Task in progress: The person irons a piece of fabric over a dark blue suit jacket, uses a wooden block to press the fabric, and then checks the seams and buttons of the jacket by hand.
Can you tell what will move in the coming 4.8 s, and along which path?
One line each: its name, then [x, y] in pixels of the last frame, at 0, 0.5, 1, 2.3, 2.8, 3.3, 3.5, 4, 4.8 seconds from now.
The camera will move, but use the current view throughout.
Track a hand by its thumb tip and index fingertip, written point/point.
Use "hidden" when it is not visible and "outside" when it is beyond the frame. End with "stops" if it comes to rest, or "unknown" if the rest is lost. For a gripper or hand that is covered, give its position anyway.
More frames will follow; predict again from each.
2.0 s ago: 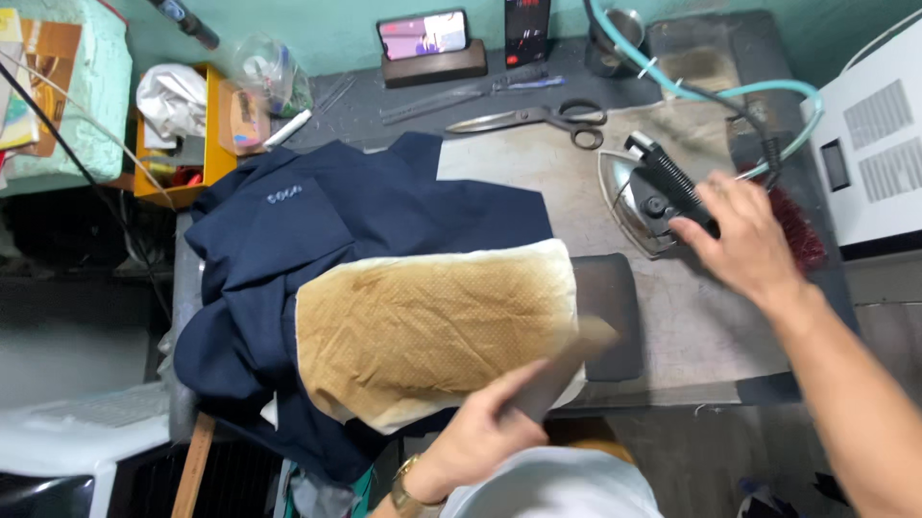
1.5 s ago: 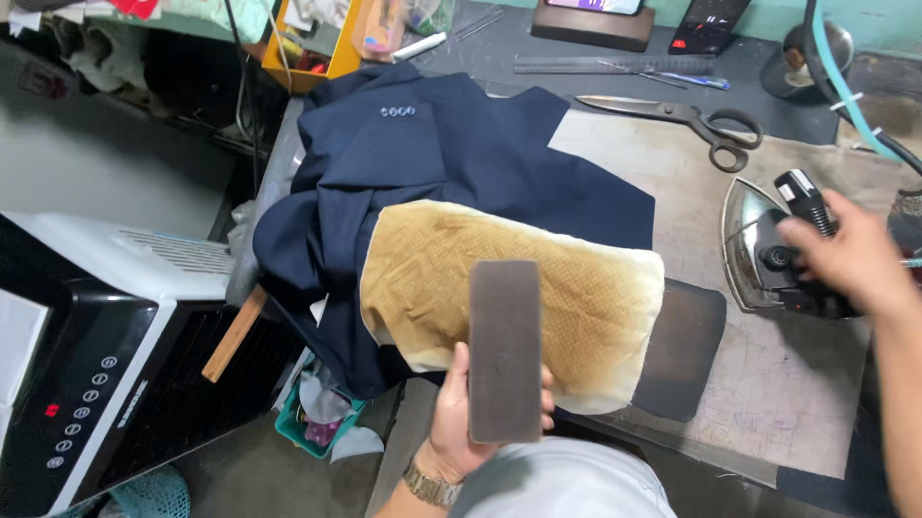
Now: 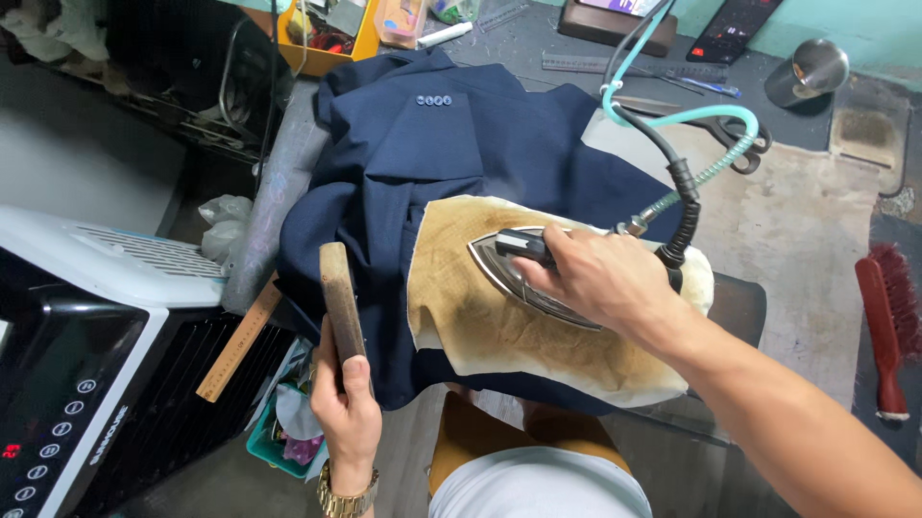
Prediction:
dark wooden block: [344, 317] [315, 334] [335, 330] [368, 327] [387, 316] [376, 320] [368, 323] [361, 326] [360, 327]
steam iron with black handle: [562, 276] [530, 289] [528, 282] [555, 285] [698, 300] [635, 279] [598, 264] [527, 246] [521, 250]
left hand: [351, 359]/[327, 321] [324, 369]/[299, 340] [345, 364]/[318, 330] [373, 358]/[351, 330] [393, 345]/[371, 317] [384, 349]/[359, 321] [375, 354]/[352, 326] [370, 355]/[345, 330] [369, 358]/[346, 331]
right hand: [516, 268]/[569, 257] [487, 309]/[526, 283] [473, 259]/[519, 247] [486, 288]/[533, 273] [642, 286]/[690, 285] [573, 286]/[626, 272] [535, 271]/[579, 251] [460, 246]/[504, 227] [448, 245]/[496, 238]

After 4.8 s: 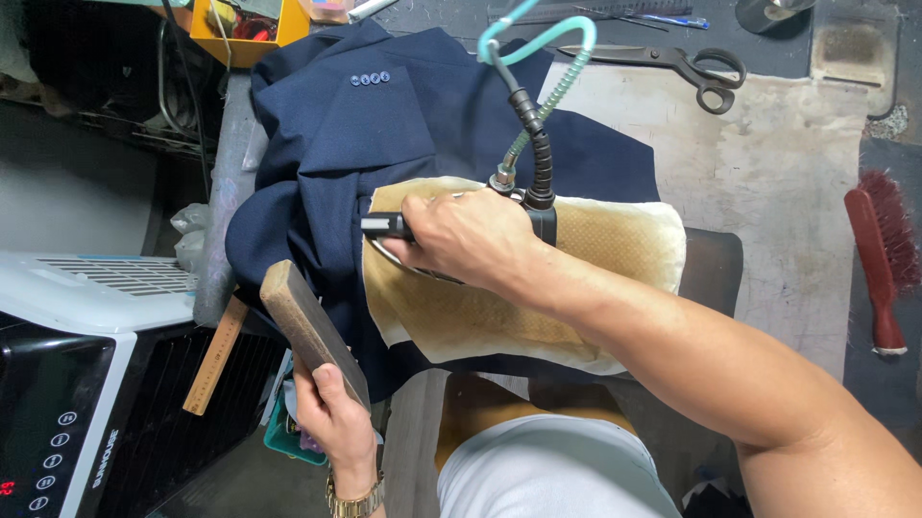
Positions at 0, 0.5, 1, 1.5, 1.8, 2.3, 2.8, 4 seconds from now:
dark wooden block: [313, 335] [304, 341] [305, 335] [316, 337] [315, 334] [290, 350] [388, 266] [489, 251]
steam iron with black handle: [454, 239] [481, 246] [475, 240] [567, 236] [586, 242] [477, 245] [544, 251] [794, 184]
left hand: [323, 366]/[300, 340] [310, 373]/[293, 348] [311, 365]/[292, 338] [325, 367]/[313, 344] [322, 365]/[304, 340] [296, 376]/[280, 353] [402, 307]/[374, 254] [511, 241]/[508, 233]
right hand: [384, 241]/[436, 226] [416, 253]/[465, 236] [409, 238]/[457, 225] [519, 189]/[572, 200] [544, 220]/[598, 224] [414, 257]/[461, 230] [499, 250]/[539, 221] [846, 127]/[845, 141]

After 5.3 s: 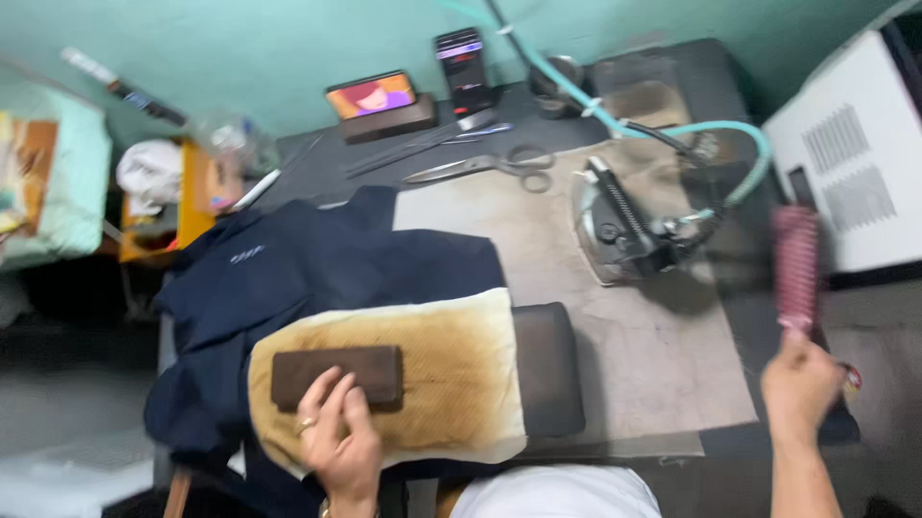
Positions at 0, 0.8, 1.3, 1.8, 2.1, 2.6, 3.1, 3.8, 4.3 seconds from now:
red clothes brush: [795, 288] [345, 187] [329, 179] stops
small white ointment tube: [258, 189] [258, 189] [258, 189] [276, 180] [254, 168] [428, 380] [589, 413] [606, 426] [620, 433]
left hand: [349, 389]/[351, 377] [253, 469]/[256, 462] [130, 422]/[138, 422] [258, 189]/[269, 198] [228, 183]/[233, 185] [402, 398]/[399, 377] [580, 439]/[581, 420] [616, 454]/[617, 427] [614, 452]/[630, 431]
right hand: [795, 331]/[780, 356] [358, 210]/[375, 203] [284, 234]/[290, 229] [491, 389]/[500, 373] [482, 378]/[490, 366] [431, 350]/[460, 382] [597, 423]/[588, 405] [646, 403]/[621, 410] [658, 426]/[647, 459]

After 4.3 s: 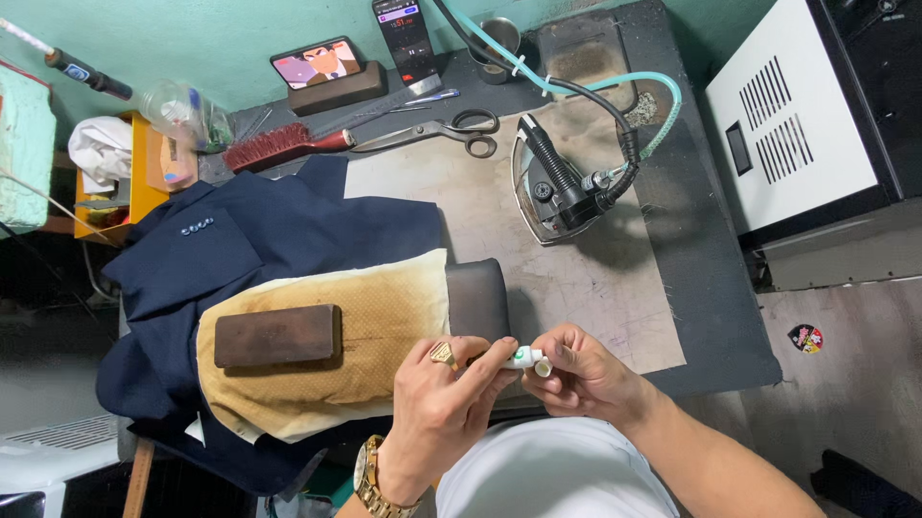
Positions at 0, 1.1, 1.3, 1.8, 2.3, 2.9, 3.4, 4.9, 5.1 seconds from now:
small white ointment tube: [521, 357] [526, 366] [527, 365] [519, 363] [490, 352] [351, 335] [312, 322] [119, 190] [119, 190]
left hand: [500, 365]/[511, 344] [501, 374]/[517, 356] [502, 372]/[518, 354] [505, 375]/[504, 353] [456, 368]/[456, 347] [248, 346]/[256, 330] [179, 316]/[192, 302] [86, 196]/[107, 187] [116, 266]/[167, 260]
right hand: [552, 347]/[549, 381] [554, 361]/[554, 396] [554, 361]/[556, 396] [545, 348]/[529, 358] [536, 325]/[498, 377] [354, 317]/[338, 364] [271, 285]/[258, 303] [236, 244]/[239, 245] [229, 265]/[232, 260]

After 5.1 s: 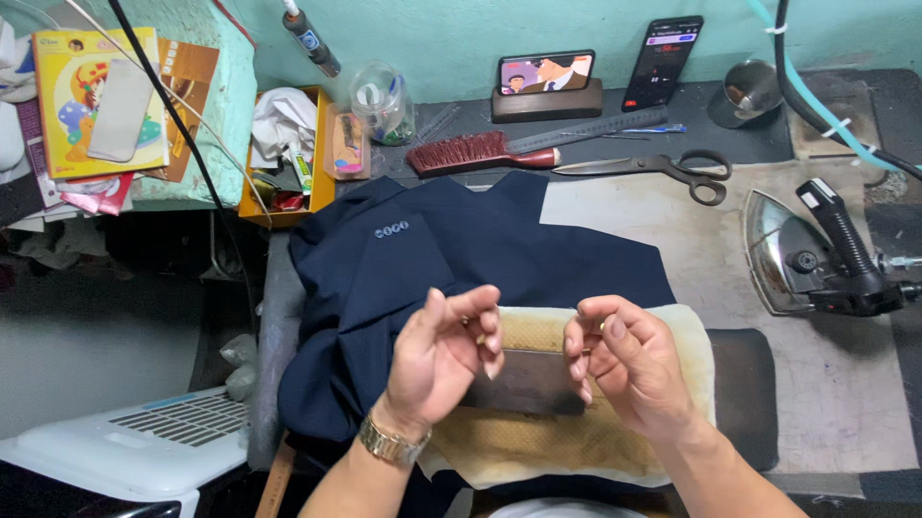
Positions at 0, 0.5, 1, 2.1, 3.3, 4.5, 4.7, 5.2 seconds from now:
left hand: [436, 294]/[496, 296] outside/[831, 502] outside outside outside outside outside outside
right hand: [610, 325]/[581, 311] [851, 458]/[799, 433] outside/[882, 506] outside/[839, 517] outside/[847, 515] outside outside outside

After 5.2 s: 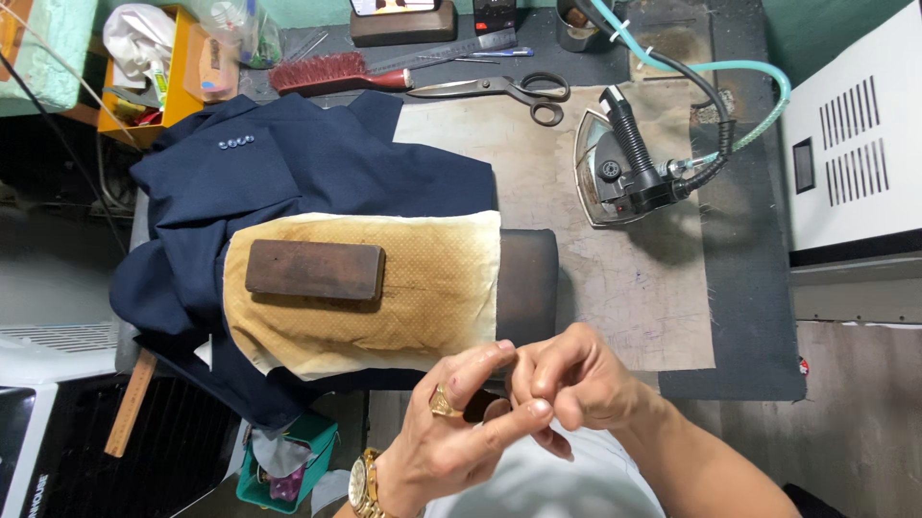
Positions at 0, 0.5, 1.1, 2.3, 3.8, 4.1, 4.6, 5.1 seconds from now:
left hand: [503, 407]/[545, 409] [520, 409]/[550, 381] [488, 403]/[523, 373] [319, 441]/[327, 406] [318, 361]/[330, 378] [360, 383]/[343, 414] [364, 386]/[346, 410] [305, 347]/[288, 367]
right hand: [574, 415]/[541, 390] [561, 391]/[545, 402] [541, 377]/[512, 358] [390, 458]/[391, 454] unknown

